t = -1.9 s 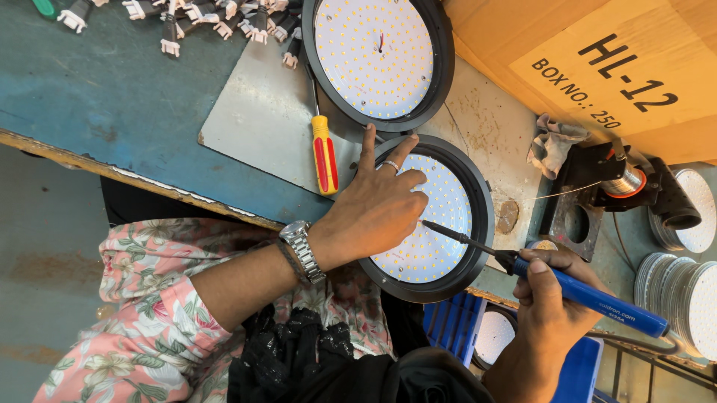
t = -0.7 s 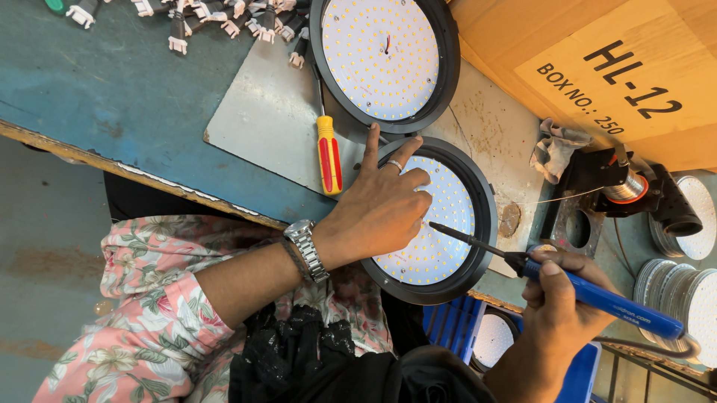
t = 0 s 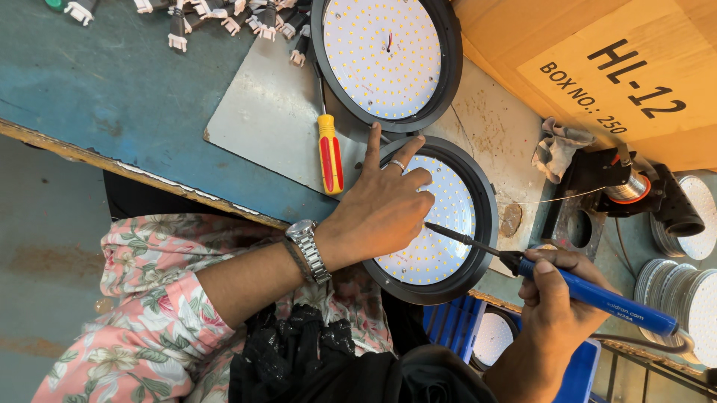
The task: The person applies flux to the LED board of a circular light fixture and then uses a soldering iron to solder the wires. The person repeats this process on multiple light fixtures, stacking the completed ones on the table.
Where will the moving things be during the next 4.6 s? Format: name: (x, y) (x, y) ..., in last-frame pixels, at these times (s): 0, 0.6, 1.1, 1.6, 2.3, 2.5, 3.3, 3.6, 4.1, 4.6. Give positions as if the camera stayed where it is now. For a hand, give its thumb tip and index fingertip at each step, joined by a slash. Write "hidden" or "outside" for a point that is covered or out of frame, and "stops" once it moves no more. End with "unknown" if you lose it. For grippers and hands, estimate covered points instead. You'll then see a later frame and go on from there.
blue soldering iron: (553, 279) (563, 283) (616, 307) (579, 295) (545, 284) (534, 287) (515, 276) (546, 305) (470, 278) (476, 254)
round black LED light fixture: (426, 221) (425, 221) (426, 224) (442, 241) outside outside outside outside hidden hidden
round black LED light fixture: (387, 52) (387, 52) (387, 52) (387, 52) (387, 52) (387, 52) (431, 18) (464, 139) (392, 224) (385, 228)
left hand: (414, 212)/(408, 211) (413, 212)/(409, 211) (411, 258)/(409, 229) (396, 286)/(398, 276) outside outside outside (495, 59)/(503, 21) (415, 178)/(429, 165) (380, 231)/(395, 222)
right hand: (547, 265)/(538, 260) (561, 272)/(557, 270) (630, 314)/(622, 303) (583, 259)/(576, 248) (549, 292)/(539, 279) (547, 277)/(536, 265) (545, 276)/(506, 266) (546, 320)/(547, 303) (422, 291)/(465, 284) (429, 279)/(474, 258)

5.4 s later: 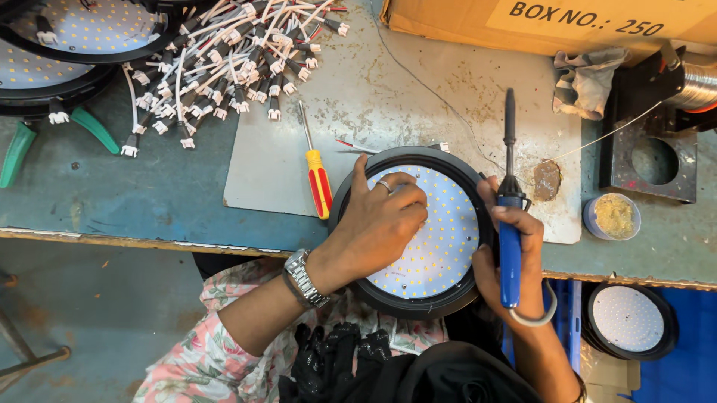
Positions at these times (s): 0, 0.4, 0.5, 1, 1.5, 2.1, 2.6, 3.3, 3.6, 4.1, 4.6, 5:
blue soldering iron: (510, 204) (519, 178) (520, 175) (525, 177) (555, 196) (671, 252) (664, 228) (530, 183) (516, 179) (506, 175) stops
round black LED light fixture: (414, 231) (423, 224) (423, 225) (425, 225) (418, 226) (395, 234) (394, 233) (431, 221) stops
small round flux tub: (612, 216) (612, 216) (612, 216) (612, 216) (612, 216) (612, 216) (604, 218) (462, 218) (452, 214) (445, 214) stops
left hand: (415, 223)/(417, 219) (409, 222)/(415, 213) (409, 223)/(412, 216) (409, 224)/(414, 222) (414, 234)/(413, 231) (407, 240)/(406, 234) (407, 235)/(398, 232) (423, 229)/(418, 224) (421, 227)/(416, 221) (420, 224)/(415, 217) stops
right hand: (486, 248)/(499, 213) (490, 227)/(507, 184) (489, 227)/(508, 184) (490, 226)/(513, 184) (494, 230)/(545, 204) (588, 252)/(661, 248) (573, 227)/(662, 217) (466, 250)/(514, 199) (462, 246)/(501, 193) (457, 247)/(491, 189) (455, 248)/(486, 193) (455, 249)/(485, 192)

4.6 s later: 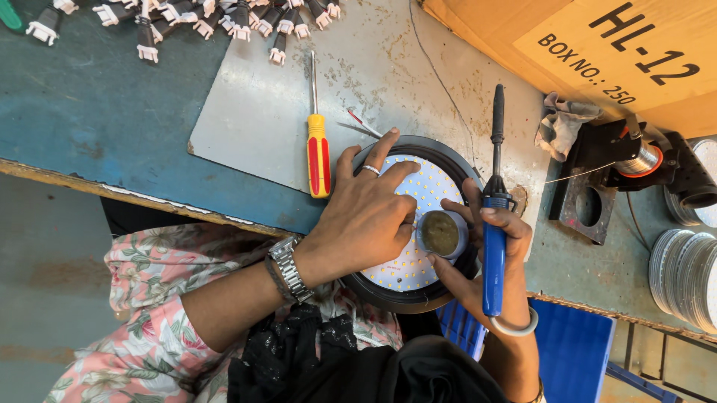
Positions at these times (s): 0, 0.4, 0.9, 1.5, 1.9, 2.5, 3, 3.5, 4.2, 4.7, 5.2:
blue soldering iron: (495, 206) (495, 205) (580, 233) (608, 262) (594, 305) (543, 280) (543, 281) (549, 277) (551, 280) (543, 251) (517, 260)
small round flux tub: (441, 234) (441, 234) (505, 235) (544, 233) stops
short white wire with connector: (369, 128) (369, 128) (369, 128) (369, 128) (369, 128) (369, 128) (369, 128) (369, 128) (369, 128) (369, 128) (416, 140)
left hand: (406, 228)/(400, 219) (406, 227)/(399, 219) (403, 225)/(397, 224) (400, 228)/(395, 227) (400, 228)/(397, 226) (401, 224)/(398, 224) (402, 224)/(398, 224) (401, 224)/(398, 224) (401, 224)/(398, 225) (400, 227)/(396, 228) (427, 157)/(407, 131)
right hand: (430, 259)/(482, 219) (429, 260)/(480, 217) (488, 256)/(577, 236) (541, 248)/(610, 255) (602, 316)/(607, 291) (536, 270)/(529, 266) (531, 269)/(523, 261) (541, 264)/(533, 261) (544, 268)/(535, 266) (544, 285)/(553, 258) (500, 291)/(523, 260)

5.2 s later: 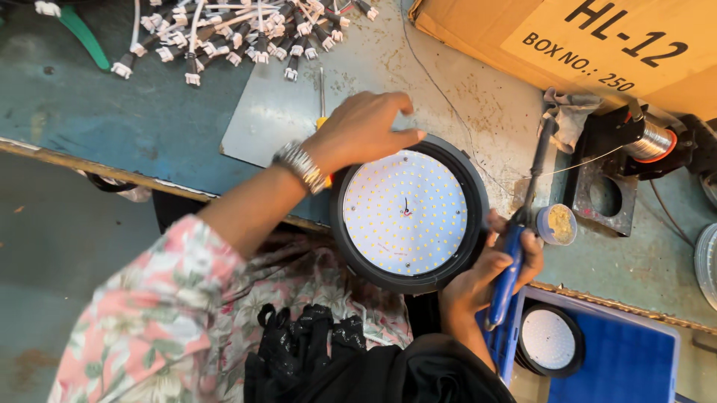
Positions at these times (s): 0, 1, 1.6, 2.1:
blue soldering iron: (519, 233) (493, 188) (482, 170) (471, 205)
round black LED light fixture: (408, 213) (420, 151) (419, 144) (396, 190)
yellow and red screwdriver: (323, 120) (304, 166) (276, 104) (262, 98)
left hand: (423, 142)/(405, 122) (394, 179)/(382, 164) (290, 139)/(280, 93) (371, 195)/(383, 182)
right hand: (502, 262)/(528, 235) (448, 217)/(486, 189) (441, 204)/(473, 170) (435, 237)/(464, 203)

